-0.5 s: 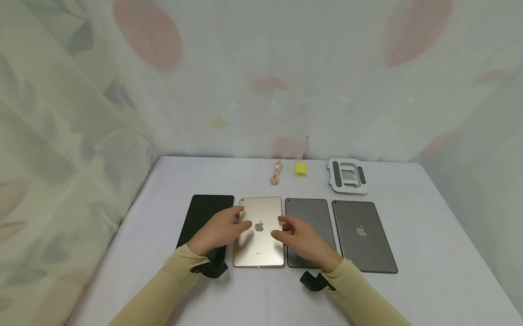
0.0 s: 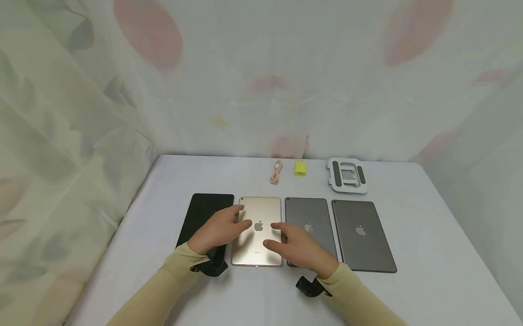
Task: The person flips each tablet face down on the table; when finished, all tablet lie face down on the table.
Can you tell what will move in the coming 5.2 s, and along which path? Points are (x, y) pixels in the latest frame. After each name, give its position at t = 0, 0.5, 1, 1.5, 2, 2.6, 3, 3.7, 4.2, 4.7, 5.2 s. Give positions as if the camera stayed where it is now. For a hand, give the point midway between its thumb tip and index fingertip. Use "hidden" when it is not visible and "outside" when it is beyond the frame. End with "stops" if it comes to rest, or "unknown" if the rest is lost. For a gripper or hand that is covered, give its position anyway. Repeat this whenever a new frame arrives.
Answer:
small dark gray tablet with black screen: (205, 226) (205, 226) (205, 226) (205, 227) (205, 225) (203, 222) (205, 220) (207, 219) (209, 220) (208, 219) (213, 219)
left hand: (240, 215) (214, 214) (180, 228) (180, 225) (178, 220) (178, 213) (182, 207) (185, 204) (190, 202) (195, 200) (203, 199)
right hand: (263, 235) (244, 223) (213, 229) (211, 233) (212, 231) (213, 227) (213, 228) (214, 228) (213, 228) (212, 225) (210, 218)

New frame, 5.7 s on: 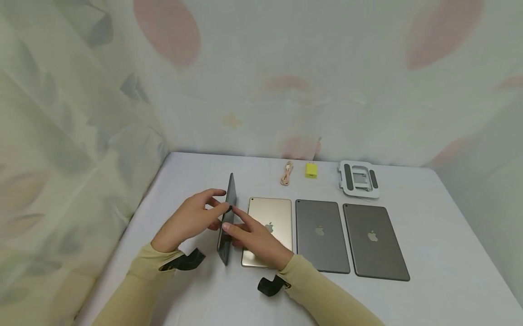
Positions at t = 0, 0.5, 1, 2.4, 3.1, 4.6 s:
small dark gray tablet with black screen: (227, 218) (229, 218) (236, 221) (241, 224) (231, 226) (219, 227)
left hand: (221, 199) (223, 198) (229, 205) (224, 210) (210, 213) (196, 211)
right hand: (222, 216) (224, 214) (233, 212) (249, 219) (242, 225) (231, 234)

